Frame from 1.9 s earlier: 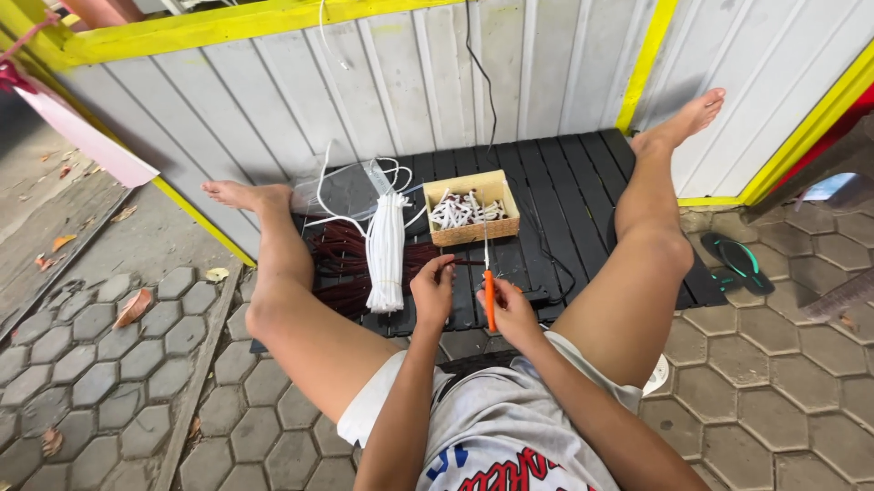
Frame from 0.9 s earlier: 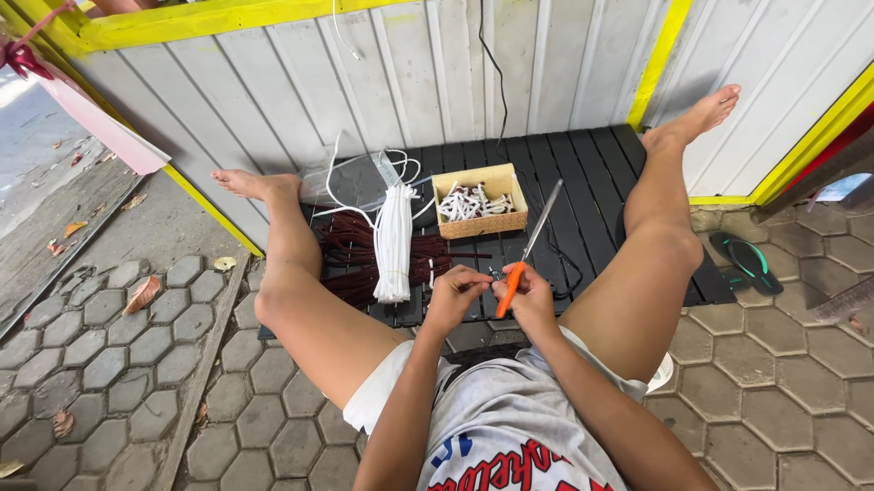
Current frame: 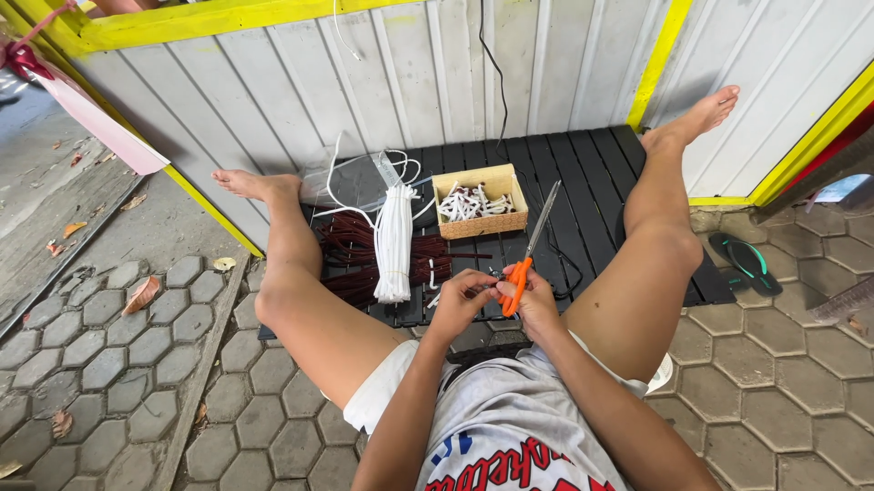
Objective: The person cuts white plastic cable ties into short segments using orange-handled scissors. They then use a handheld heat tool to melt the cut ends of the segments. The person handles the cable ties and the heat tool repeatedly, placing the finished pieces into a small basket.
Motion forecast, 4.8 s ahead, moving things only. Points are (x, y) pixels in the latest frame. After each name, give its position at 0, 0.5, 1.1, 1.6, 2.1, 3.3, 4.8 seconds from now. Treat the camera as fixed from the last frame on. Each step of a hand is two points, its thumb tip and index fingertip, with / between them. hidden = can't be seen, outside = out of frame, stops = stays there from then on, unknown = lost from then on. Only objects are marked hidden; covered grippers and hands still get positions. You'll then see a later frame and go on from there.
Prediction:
orange-handled scissors: (527, 258) (524, 258) (502, 269) (467, 300) (469, 294) (698, 261) (534, 256)
tiny dark brown segment: (497, 282) (493, 281) (471, 270) (433, 265) (440, 267) (433, 262) (428, 259)
left hand: (499, 290)/(499, 281) (487, 284)/(492, 280) (469, 270)/(474, 269) (433, 264)/(438, 263) (445, 264)/(450, 265) (436, 265)/(439, 260) (423, 266)/(427, 260)
right hand: (496, 284)/(505, 271) (496, 284)/(506, 270) (484, 296)/(491, 279) (463, 324)/(475, 296) (462, 314)/(472, 310) (679, 249)/(679, 254) (514, 283)/(509, 280)

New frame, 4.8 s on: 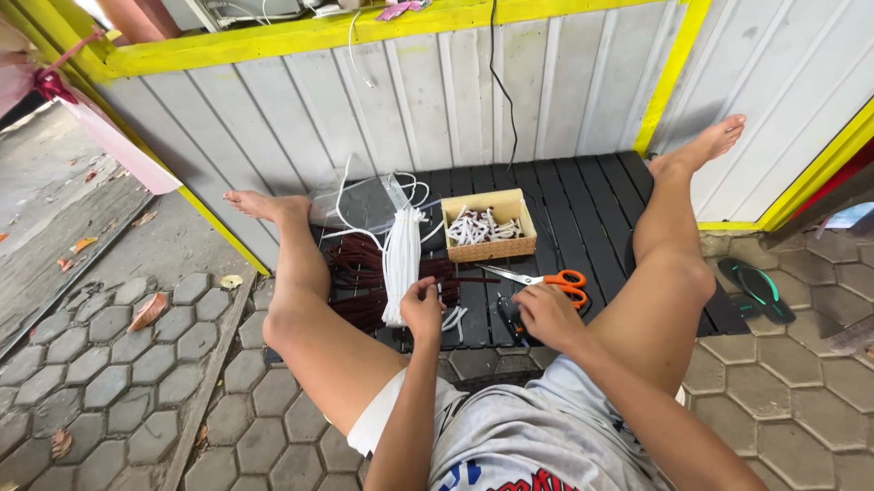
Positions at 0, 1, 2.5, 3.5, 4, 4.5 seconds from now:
tiny dark brown segment: (436, 282) (464, 293) (477, 312) (484, 316) (431, 298) (486, 317)
left hand: (430, 289)/(434, 283) (459, 298)/(459, 287) (476, 312)/(478, 313) (483, 320)/(480, 316) (424, 301)/(429, 297) (487, 326)/(496, 324)
right hand: (521, 307)/(516, 304) (473, 297)/(469, 296) (481, 309)/(477, 312) (489, 318)/(489, 308) (530, 305)/(530, 300) (491, 319)/(486, 316)

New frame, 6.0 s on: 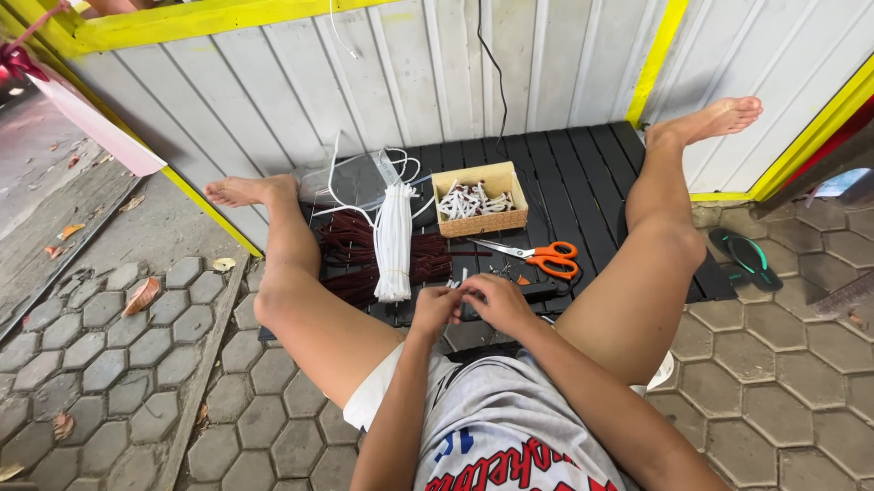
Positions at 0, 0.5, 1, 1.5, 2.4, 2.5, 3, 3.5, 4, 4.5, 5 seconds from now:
black hot glue gun: (534, 292) (534, 292) (534, 292) (534, 292) (516, 256) (515, 257) (510, 259) (511, 259) (512, 258) (506, 276) (498, 286)
short white bent segment: (455, 285) (458, 284) (476, 272) (467, 266) (464, 261) (465, 262) (466, 260) (464, 261) (464, 259) (401, 254) (456, 264)
left hand: (461, 289)/(463, 296) (461, 285)/(464, 290) (462, 286)/(463, 283) (461, 280)/(462, 282) (456, 275)/(456, 278) (457, 275)/(457, 278) (458, 274)/(458, 276) (457, 274)/(457, 276) (455, 273)/(457, 275) (408, 263)/(410, 264) (461, 274)/(461, 274)
right hand: (466, 294)/(460, 287) (468, 288)/(466, 287) (483, 269)/(482, 266) (528, 265)/(521, 255) (504, 267)/(507, 268) (501, 272)/(505, 271) (499, 278)/(506, 277) (499, 278)/(508, 278) (500, 276)/(509, 275) (504, 292)/(506, 267) (470, 285)/(472, 279)

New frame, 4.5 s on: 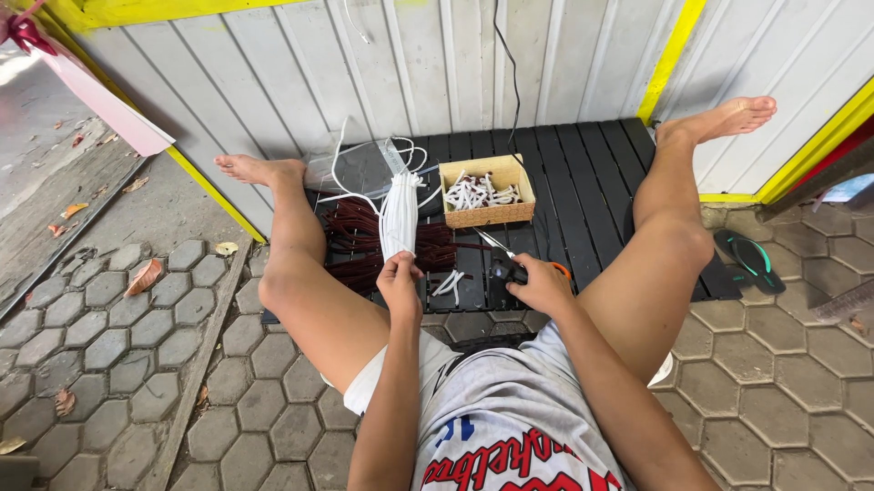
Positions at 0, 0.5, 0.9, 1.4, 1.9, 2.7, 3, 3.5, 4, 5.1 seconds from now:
short white bent segment: (406, 247) (460, 259) (466, 262) (438, 253) (490, 267) (447, 257) (489, 288) (501, 310) (478, 273) (487, 283)
tiny dark brown segment: hidden (455, 245) (460, 250) (440, 243) (497, 259) (451, 251) hidden hidden hidden hidden
left hand: (412, 257)/(414, 257) (464, 269)/(464, 269) (474, 271)/(475, 272) (451, 269)/(446, 267) (486, 283)/(491, 275) (446, 268)/(452, 264) (476, 290)/(480, 289) (488, 306)/(491, 307) (476, 282)/(478, 283) (482, 291)/(486, 292)
right hand: (507, 289)/(510, 264) (474, 280)/(476, 275) (473, 279)/(481, 275) (492, 272)/(492, 272) (497, 267)/(494, 254) (484, 296)/(479, 291) (501, 273)/(498, 263) (500, 279)/(495, 271) (505, 269)/(505, 260) (493, 278)/(492, 271)

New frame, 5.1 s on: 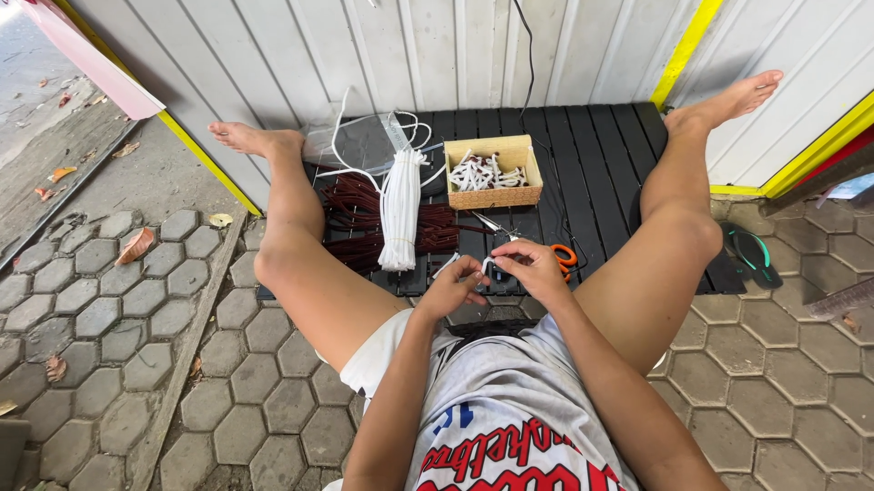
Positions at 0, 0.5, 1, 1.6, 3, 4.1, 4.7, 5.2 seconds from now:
short white bent segment: (486, 265) (487, 266) (480, 260) (489, 276) (481, 260) (408, 238) (459, 177) hidden
tiny dark brown segment: hidden hidden hidden hidden (485, 258) (391, 224) hidden hidden
left hand: (480, 273)/(484, 274) (482, 275)/(485, 275) (475, 267)/(481, 268) (491, 277)/(494, 277) (477, 266)/(479, 263) (410, 242)/(412, 242) (461, 183)/(460, 175) (505, 263)/(507, 245)
right hand: (493, 260)/(493, 253) (492, 262)/(491, 256) (501, 257)/(494, 249) (494, 258)/(494, 252) (479, 271)/(480, 263) (547, 244)/(540, 250) (548, 243)/(543, 266) (508, 259)/(501, 263)

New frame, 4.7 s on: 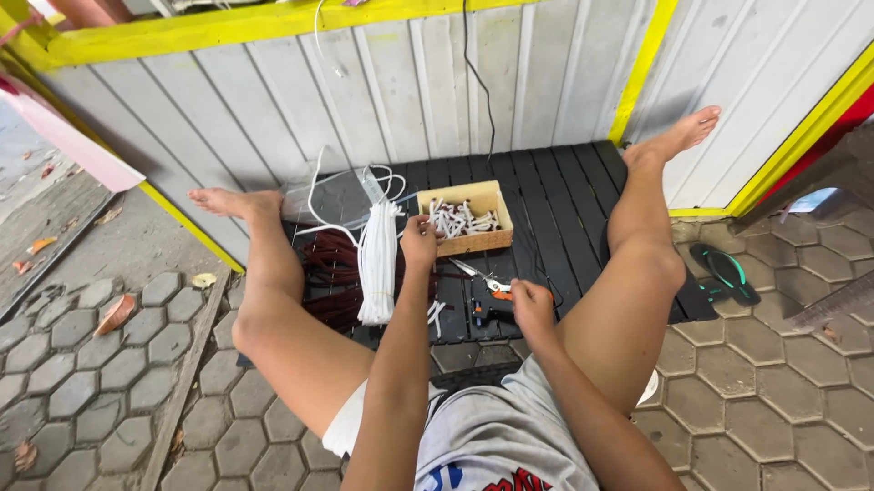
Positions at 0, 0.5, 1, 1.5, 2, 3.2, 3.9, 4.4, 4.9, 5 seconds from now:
left hand: (431, 229)/(429, 221) (475, 305)/(476, 287) (475, 338)/(477, 338) (479, 359)/(493, 348) (467, 319)/(469, 314) (461, 312)/(463, 312) (458, 313)/(461, 320) (467, 336)/(463, 349) (467, 350)/(470, 362) (466, 346)/(468, 360)
right hand: (515, 282)/(513, 305) (478, 301)/(472, 305) (472, 313)/(470, 321) (482, 306)/(478, 302) (468, 312)/(470, 312) (466, 314)/(466, 315) (460, 319)/(462, 320) (472, 309)/(471, 309) (536, 292)/(527, 287) (524, 297)/(512, 296)

